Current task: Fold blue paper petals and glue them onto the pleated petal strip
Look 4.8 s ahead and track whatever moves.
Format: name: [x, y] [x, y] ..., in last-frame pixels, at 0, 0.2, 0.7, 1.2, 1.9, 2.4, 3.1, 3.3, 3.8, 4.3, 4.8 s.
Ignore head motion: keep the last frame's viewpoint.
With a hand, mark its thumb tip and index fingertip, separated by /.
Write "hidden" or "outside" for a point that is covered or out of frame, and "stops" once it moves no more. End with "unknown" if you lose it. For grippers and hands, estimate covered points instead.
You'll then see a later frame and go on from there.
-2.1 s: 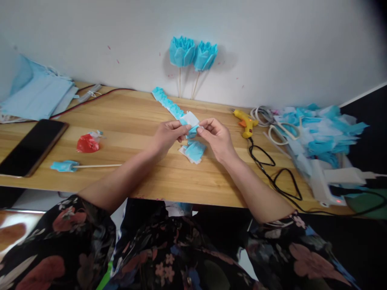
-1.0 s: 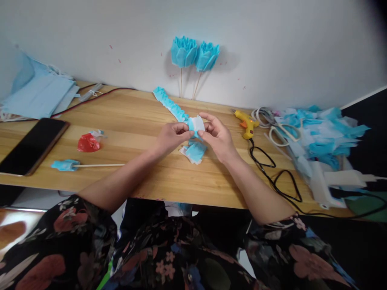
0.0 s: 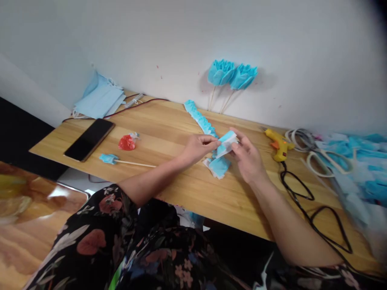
blue and white paper petal: [227, 143] [227, 144] [229, 149] [230, 150] [225, 149] [226, 151] [228, 152] [228, 152] [227, 152] [220, 148] [220, 148]
left hand: [222, 142]/[220, 148] [222, 144]/[220, 149] [224, 148]/[220, 154] [224, 149]/[223, 153] [221, 148]/[220, 152] [225, 153]/[221, 155] [224, 152]/[222, 157] [223, 151]/[221, 156] [227, 151]/[221, 156] [220, 143]/[217, 149] [225, 143]/[220, 148]
right hand: [230, 144]/[231, 130] [232, 143]/[232, 131] [230, 146]/[232, 144] [229, 146]/[234, 144] [231, 145]/[231, 143] [232, 143]/[231, 141] [225, 148]/[225, 136] [231, 143]/[230, 133] [230, 144]/[228, 135] [228, 147]/[226, 148] [227, 148]/[223, 149]

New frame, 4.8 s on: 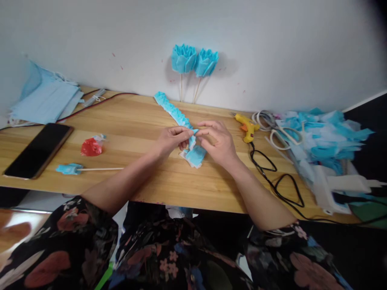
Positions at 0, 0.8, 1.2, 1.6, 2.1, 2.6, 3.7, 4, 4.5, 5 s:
blue and white paper petal: [192, 138] [194, 138] [195, 135] [197, 137] [195, 134] [197, 136] [194, 133] [195, 130] [194, 130] [197, 132]
right hand: [199, 137]/[195, 138] [201, 134]/[198, 131] [197, 134]/[194, 122] [197, 136]/[195, 123] [200, 131]/[201, 118] [196, 135]/[197, 119] [195, 138]/[196, 141] [198, 136]/[198, 139] [205, 127]/[203, 128] [195, 134]/[199, 139]

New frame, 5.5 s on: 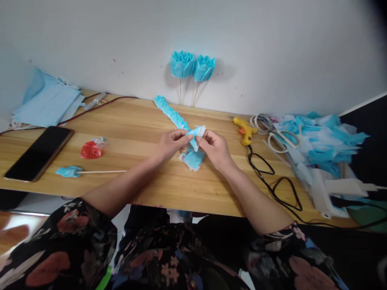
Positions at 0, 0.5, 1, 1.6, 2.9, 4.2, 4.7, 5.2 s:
blue and white paper petal: [196, 135] [195, 138] [195, 140] [190, 132] [186, 126] stops
yellow hot glue gun: [245, 129] [245, 129] [245, 129] [243, 121] [264, 107] [225, 124] [222, 126] [222, 126]
left hand: [195, 135]/[189, 141] [193, 139]/[188, 144] [194, 142]/[189, 147] [188, 134]/[182, 143] [187, 125]/[181, 133] [186, 124]/[179, 135] stops
right hand: [195, 138]/[201, 144] [202, 131]/[198, 137] [204, 130]/[198, 132] [245, 115]/[239, 117] [244, 123]/[245, 119] [222, 135]/[220, 134] [219, 137]/[218, 136] [219, 138]/[218, 138]

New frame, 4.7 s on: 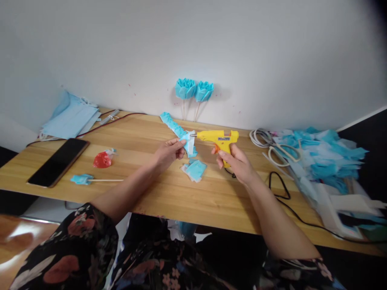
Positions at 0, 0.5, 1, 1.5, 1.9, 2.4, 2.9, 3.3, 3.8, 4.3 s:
blue and white paper petal: [189, 142] [189, 141] [186, 138] [184, 135] [185, 136] [186, 136] [185, 136] stops
yellow hot glue gun: [221, 140] [220, 140] [219, 143] [218, 142] [217, 143] [216, 143] [215, 145] [219, 143] [217, 144] [214, 147]
left hand: [189, 139]/[183, 149] [189, 139]/[182, 149] [185, 136]/[179, 147] [183, 135]/[178, 146] [183, 135]/[178, 146] [184, 136]/[179, 146] [183, 135]/[178, 146] [180, 132]/[175, 145] [182, 133]/[176, 146] [182, 134]/[180, 141]
right hand: [219, 150]/[217, 149] [219, 151]/[218, 151] [217, 153]/[214, 150] [216, 153]/[215, 152] [215, 154]/[214, 152] [214, 154]/[213, 152] [213, 156]/[212, 155] [217, 154]/[214, 150] [216, 155]/[212, 152] [213, 157]/[210, 155]

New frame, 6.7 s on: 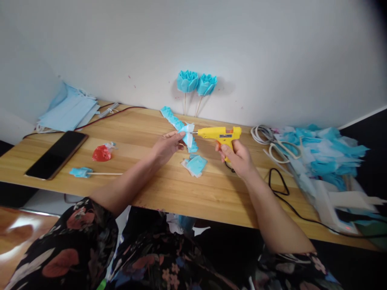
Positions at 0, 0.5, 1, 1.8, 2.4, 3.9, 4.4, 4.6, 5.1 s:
yellow hot glue gun: [223, 135] [225, 135] [224, 135] [225, 136] [224, 137] [235, 135] [234, 138] stops
right hand: [221, 144]/[218, 144] [223, 144]/[220, 145] [223, 144]/[219, 144] [223, 144]/[219, 145] [221, 146]/[218, 146] [238, 134]/[236, 144] [252, 149]/[249, 151] [260, 160]/[257, 162] [233, 136]/[238, 129]

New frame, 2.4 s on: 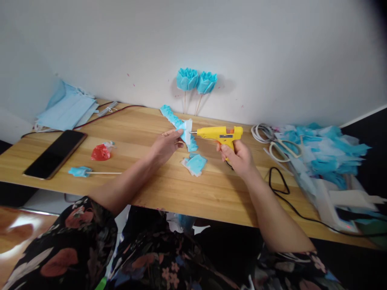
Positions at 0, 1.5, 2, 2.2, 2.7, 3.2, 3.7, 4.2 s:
blue and white paper petal: [186, 130] [185, 129] [186, 129] [186, 129] [187, 129] [196, 138] [198, 145] [200, 145]
yellow hot glue gun: [224, 135] [235, 133] [234, 137] stops
left hand: [184, 130]/[182, 136] [183, 130]/[181, 135] [184, 130]/[181, 135] [185, 130]/[181, 136] [185, 129]/[181, 137] [195, 140]/[190, 147] [199, 146]/[192, 151] [200, 148]/[194, 151]
right hand: [221, 145]/[218, 144] [238, 133]/[236, 143] [253, 148]/[249, 150] [261, 159]/[258, 161] [233, 135]/[238, 128] [213, 130]/[202, 131] [201, 141]/[195, 127] [199, 146]/[193, 131]

